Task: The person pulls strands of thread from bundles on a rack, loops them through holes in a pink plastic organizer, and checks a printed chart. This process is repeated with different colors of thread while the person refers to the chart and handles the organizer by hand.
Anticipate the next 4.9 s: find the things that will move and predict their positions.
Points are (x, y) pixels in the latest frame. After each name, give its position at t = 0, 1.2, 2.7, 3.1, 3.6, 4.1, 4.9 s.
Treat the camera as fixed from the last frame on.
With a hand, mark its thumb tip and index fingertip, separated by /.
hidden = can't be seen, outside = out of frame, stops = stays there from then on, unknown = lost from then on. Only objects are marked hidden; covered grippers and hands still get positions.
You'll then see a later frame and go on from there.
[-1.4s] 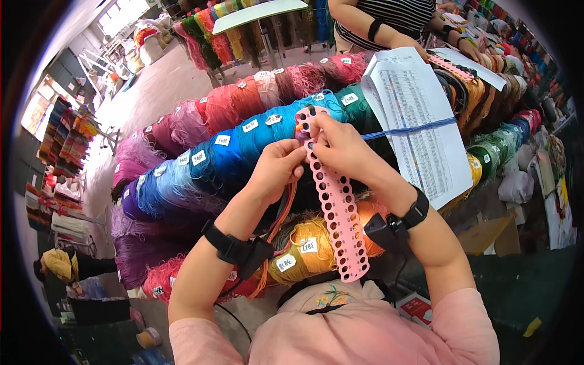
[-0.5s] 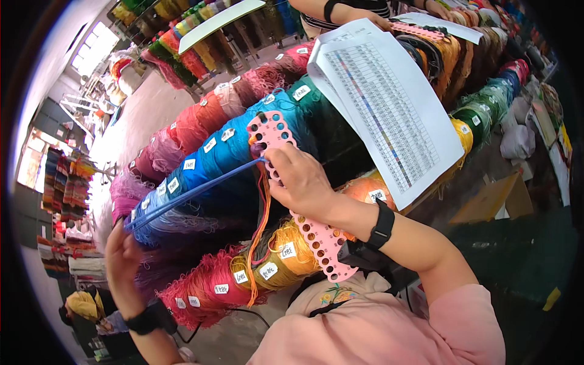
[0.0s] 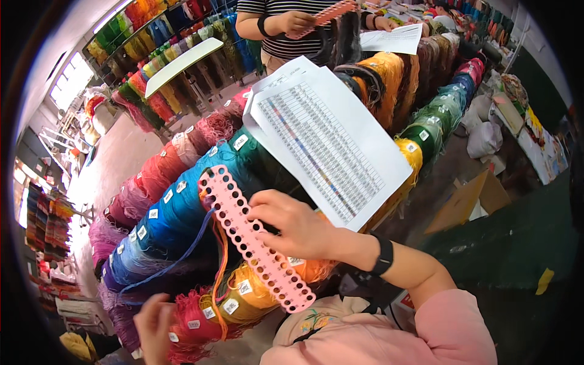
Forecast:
pink plastic thread organizer: (253, 242) (251, 236) (254, 224) stops
printed color chart sheets: (327, 146) (322, 140) (331, 129) stops
left hand: (166, 308)/(165, 298) (273, 280)/(240, 256) (262, 284)/(241, 265) (408, 147)/(396, 134) (416, 72)/(414, 75) stops
right hand: (263, 235)/(253, 214) (330, 229)/(325, 224) (422, 114)/(420, 113) (406, 71)/(405, 72) (420, 76)/(418, 75) (426, 80)/(423, 82) (426, 84)/(422, 86)

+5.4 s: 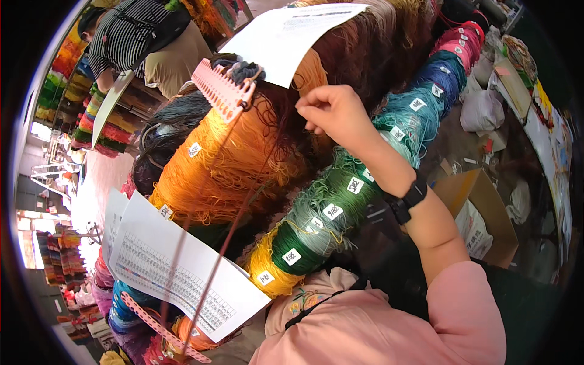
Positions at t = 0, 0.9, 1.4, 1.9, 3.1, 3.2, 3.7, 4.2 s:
dark reddish-brown thread strands: (196, 297) (287, 195) (171, 288) hidden (298, 141) (298, 141) (229, 288) outside
left hand: outside (244, 187)/(268, 192) outside unknown
right hand: (303, 110)/(299, 109) (304, 198)/(301, 197) (306, 113)/(302, 113) (305, 103)/(303, 105) (322, 163)/(314, 167) (323, 161)/(314, 165) (327, 177)/(315, 163) (308, 167)/(292, 158)

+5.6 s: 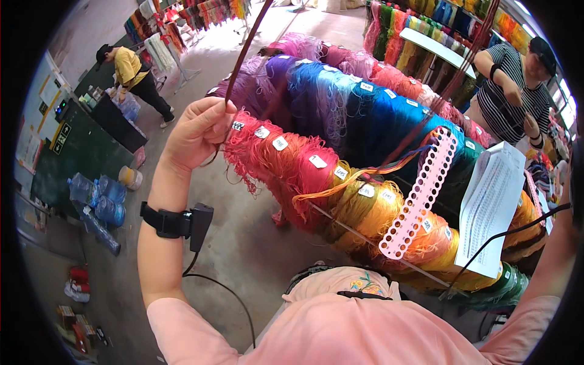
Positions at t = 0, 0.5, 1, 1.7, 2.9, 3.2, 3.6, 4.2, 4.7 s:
dark reddish-brown thread strands: (245, 50) (379, 50) (500, 246) (472, 200) (469, 199) (471, 196) (469, 196) (469, 197) (463, 192)
left hand: (217, 103)/(234, 108) (325, 95)/(321, 117) (417, 163)/(417, 167) (427, 165)/(430, 170) (423, 150)/(423, 155) (427, 145)/(431, 151) (430, 163)/(432, 162) (424, 153)/(424, 157) (410, 142)/(417, 145)

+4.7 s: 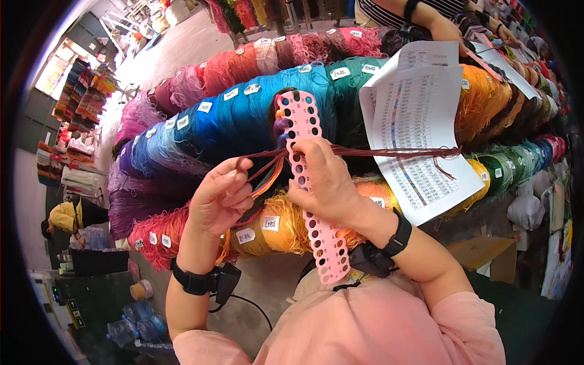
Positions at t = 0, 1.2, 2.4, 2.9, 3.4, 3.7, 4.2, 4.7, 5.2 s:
printed color chart sheets: (419, 137) (419, 137) (365, 121) (267, 155) (229, 185) (237, 186) (237, 184) (253, 134) (253, 134)
dark reddish-brown thread strands: (351, 152) (259, 186) hidden hidden hidden hidden hidden hidden hidden
left hand: (231, 171)/(245, 160) (154, 209)/(156, 195) (279, 38)/(311, 31) (189, 177)/(200, 141) (171, 190)/(170, 172) (177, 180)/(180, 166) (159, 187)/(163, 172) (382, 58)/(359, 42) (551, 169)/(547, 165)
right hand: (298, 182)/(299, 146) (288, 201)/(288, 160) (441, 119)/(432, 93) (357, 148)/(340, 133) (310, 169)/(303, 153) (355, 169)/(351, 157) (432, 175)/(430, 163) (478, 160)/(475, 156) (528, 137)/(524, 134)

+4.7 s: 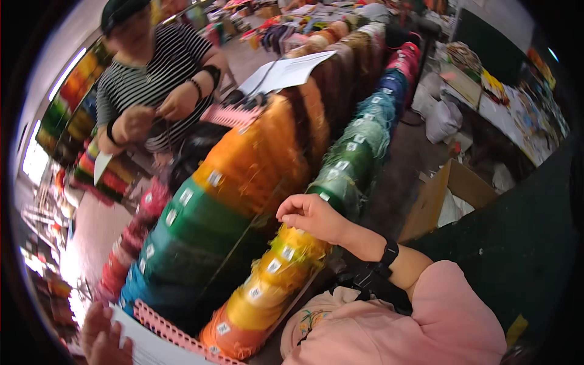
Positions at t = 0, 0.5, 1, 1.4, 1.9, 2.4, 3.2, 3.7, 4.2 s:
light pinkish-brown thread strands: hidden hidden hidden hidden (340, 70) (343, 69) (347, 69) (349, 73) (352, 77)
left hand: (101, 332)/(101, 305) (374, 134)/(373, 128) (353, 112)/(349, 107) (344, 104)/(342, 96) (344, 92)/(343, 89) (343, 78)/(342, 71) (337, 87)/(340, 87) (346, 75)/(350, 73) (344, 74)/(353, 77)
right hand: (286, 219)/(281, 218) (352, 106)/(345, 108) (346, 96)/(341, 96) (348, 74)/(346, 74) (346, 73)/(344, 74) (349, 92)/(344, 95) (355, 73)/(353, 74) (361, 73)/(358, 75) (361, 82)/(358, 84)

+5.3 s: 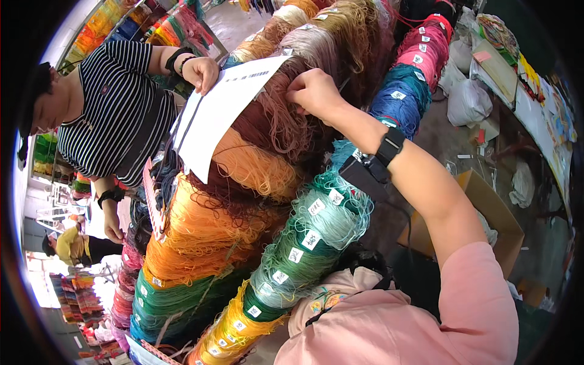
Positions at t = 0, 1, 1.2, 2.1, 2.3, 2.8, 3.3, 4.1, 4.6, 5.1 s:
light pinkish-brown thread strands: (169, 321) (291, 192) (219, 257) (245, 266) (306, 118) (191, 307) outside outside outside (150, 359)
left hand: outside (297, 264)/(298, 270) outside/(223, 364) (217, 260)/(236, 252) (281, 155)/(299, 152) outside/(167, 362) unknown
right hand: (292, 97)/(290, 95) (328, 140)/(323, 141) (307, 107)/(302, 107) (312, 92)/(308, 96) (325, 128)/(320, 138) (342, 163)/(331, 162) (194, 352)/(191, 347) unknown

